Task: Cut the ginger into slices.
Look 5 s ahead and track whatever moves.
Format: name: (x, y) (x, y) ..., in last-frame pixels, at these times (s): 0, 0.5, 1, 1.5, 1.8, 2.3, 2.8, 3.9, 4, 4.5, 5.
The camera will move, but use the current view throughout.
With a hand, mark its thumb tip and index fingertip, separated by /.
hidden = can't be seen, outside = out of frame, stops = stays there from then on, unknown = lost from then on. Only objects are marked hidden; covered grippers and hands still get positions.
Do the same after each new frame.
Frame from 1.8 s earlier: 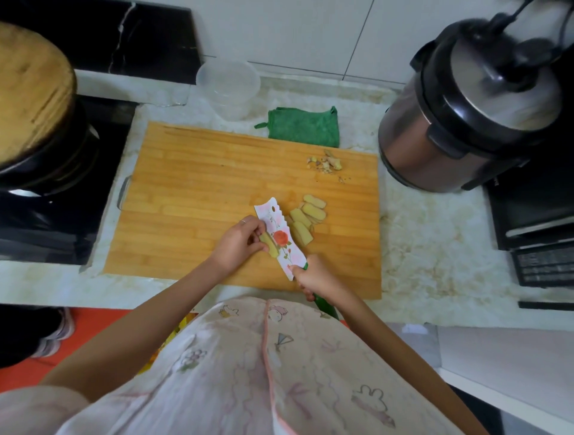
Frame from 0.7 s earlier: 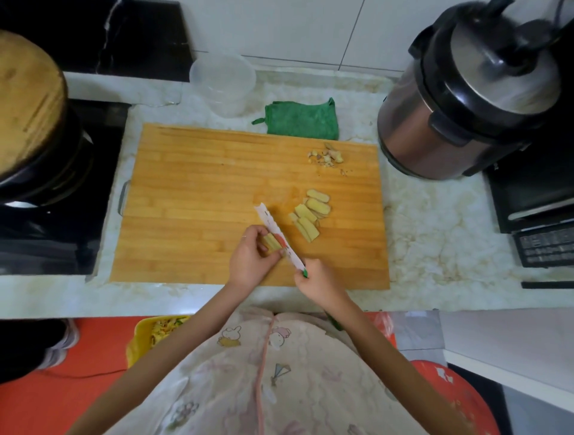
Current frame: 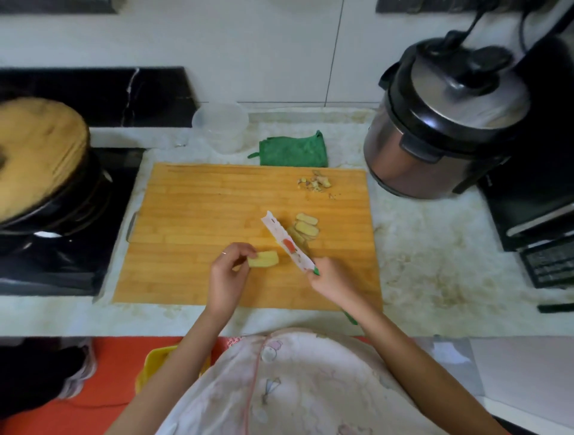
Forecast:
floral knife with green handle: (305, 263) (314, 222) (318, 190) (289, 222) (284, 256) (290, 273) (297, 267) (290, 258) (278, 245) (288, 236) (317, 233)
peeled ginger piece: (264, 259) (280, 240) (293, 226) (266, 236) (255, 255) (263, 258) (267, 251) (266, 247) (266, 247) (260, 254) (253, 244)
left hand: (242, 264)/(253, 257) (262, 231)/(262, 243) (283, 213)/(290, 206) (269, 235)/(266, 257) (248, 253)/(255, 270) (255, 251)/(264, 269) (258, 244)/(264, 261) (257, 245)/(265, 259) (257, 245)/(265, 259) (254, 255)/(258, 270) (257, 244)/(244, 229)
right hand: (310, 270)/(305, 274) (304, 230)/(312, 195) (298, 218)/(334, 157) (277, 236)/(287, 193) (282, 260)/(270, 248) (289, 276)/(278, 259) (294, 269)/(286, 262) (293, 261)/(293, 268) (280, 248)/(278, 255) (287, 236)/(281, 242) (314, 233)/(311, 241)

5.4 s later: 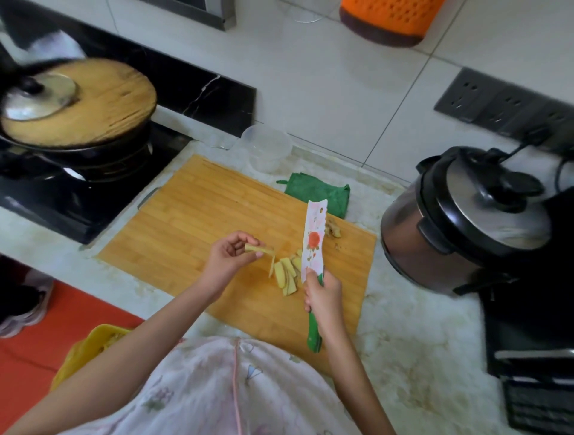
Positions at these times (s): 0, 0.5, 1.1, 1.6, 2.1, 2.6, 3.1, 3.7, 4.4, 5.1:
floral knife with green handle: (314, 272) (301, 245) (307, 219) (288, 252) (269, 297) (261, 302) (265, 299) (267, 299) (264, 297) (271, 300)
peeled ginger piece: (258, 249) (262, 240) (273, 226) (251, 267) stops
left hand: (260, 256)/(257, 247) (257, 233)/(256, 232) (270, 235)/(261, 219) (250, 256)/(247, 251) (238, 271)/(234, 267) (232, 269)/(233, 267) (238, 263)/(236, 262) (237, 261)/(235, 261) (236, 266)/(236, 264) (241, 261)/(239, 262)
right hand: (310, 271)/(302, 275) (290, 247)/(300, 217) (274, 228)/(315, 194) (280, 258)/(282, 240) (266, 304)/(262, 282) (264, 310)/(259, 283) (266, 306)/(263, 283) (271, 308)/(266, 281) (268, 307)/(263, 279) (270, 310)/(268, 286)

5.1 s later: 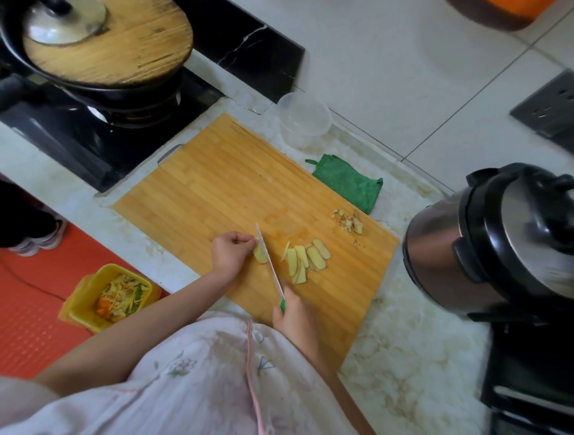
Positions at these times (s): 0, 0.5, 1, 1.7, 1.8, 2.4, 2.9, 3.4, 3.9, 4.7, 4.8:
floral knife with green handle: (280, 290) (278, 289) (278, 265) (319, 263) (324, 263) (359, 283) (365, 286) (367, 285) (404, 264) (439, 276) (448, 275)
peeled ginger piece: (260, 251) (263, 250) (264, 249) (260, 257) (261, 259) (307, 251) (319, 259) (326, 251) (358, 234) (383, 252) (381, 255)
left hand: (255, 241)/(253, 242) (257, 241)/(256, 242) (256, 241)/(254, 242) (246, 250)/(256, 247) (252, 253)/(255, 250) (302, 238)/(308, 244) (313, 262)/(326, 257) (318, 248)/(327, 252) (361, 231)/(365, 238) (389, 248)/(399, 274) (386, 254)/(395, 271)
right hand: (277, 301)/(279, 274) (279, 301)/(280, 269) (275, 274)/(274, 263) (313, 271)/(313, 276) (318, 269)/(316, 273) (352, 282)/(348, 278) (358, 287)/(352, 282) (360, 287)/(359, 275) (390, 258)/(416, 233) (390, 262)/(395, 260) (397, 265)/(400, 262)

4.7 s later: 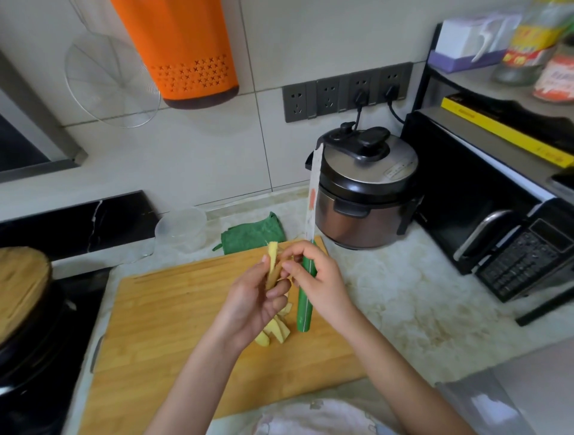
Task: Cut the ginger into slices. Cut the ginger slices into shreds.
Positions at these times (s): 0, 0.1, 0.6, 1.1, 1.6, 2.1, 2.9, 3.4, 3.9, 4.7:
floral knife with green handle: (309, 240) (312, 235) (315, 235) (321, 236) (315, 249) (259, 270) (236, 352) (245, 379) (234, 392) (230, 401)
peeled ginger piece: (273, 260) (274, 262) (281, 264) (291, 262) (277, 261) (227, 281) (208, 368) (209, 374) (209, 365) hidden
left hand: (273, 254)/(295, 261) (276, 259)/(292, 262) (282, 259)/(295, 266) (295, 260)/(306, 265) (282, 260)/(289, 262) (231, 285)/(233, 282) (212, 372)/(202, 379) (225, 388)/(191, 375) (210, 379)/(210, 380) (208, 376)/(205, 376)
right hand: (281, 261)/(278, 258) (287, 258)/(280, 256) (291, 255)/(287, 251) (299, 253)/(294, 248) (290, 256)/(291, 267) (237, 289)/(237, 296) (230, 370)/(219, 339) (238, 392)/(231, 368) (231, 402)/(218, 370) (224, 414)/(220, 375)

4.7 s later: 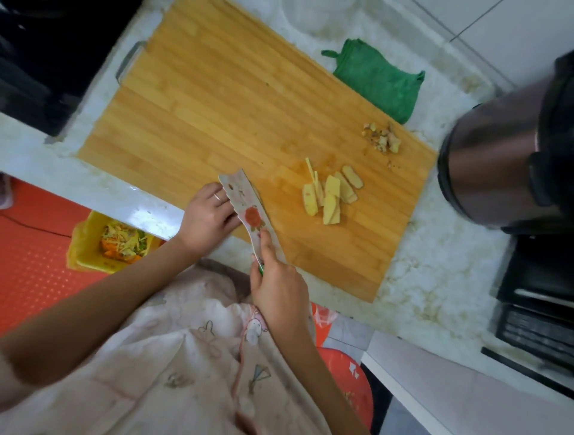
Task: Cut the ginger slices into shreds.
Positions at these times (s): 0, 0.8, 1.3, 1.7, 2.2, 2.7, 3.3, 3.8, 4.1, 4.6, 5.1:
floral knife with green handle: (265, 248) (260, 235) (258, 229) (259, 239) (259, 240) (256, 238) (255, 232) (254, 225) (258, 238) (254, 228) (256, 229)
peeled ginger piece: hidden hidden hidden (253, 197) (253, 198) (249, 195) (243, 203) (238, 210) (235, 213) hidden hidden
right hand: (253, 254)/(267, 217) (256, 246)/(263, 204) (258, 242)/(262, 200) (260, 253)/(263, 209) (259, 255)/(262, 210) (255, 248)/(257, 205) (256, 240)/(257, 197) (258, 237)/(258, 195) (259, 247)/(260, 205) (258, 239)/(257, 197) (258, 236)/(259, 196)

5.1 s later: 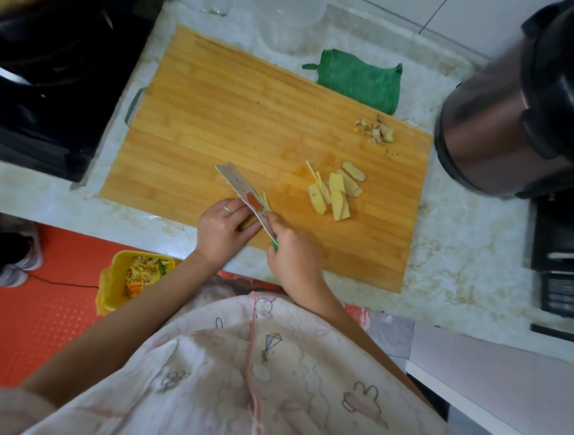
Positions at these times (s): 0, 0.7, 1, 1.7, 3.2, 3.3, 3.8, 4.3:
floral knife with green handle: (270, 232) (268, 230) (268, 233) (272, 241) (264, 236) (268, 242) (265, 236) (274, 244)

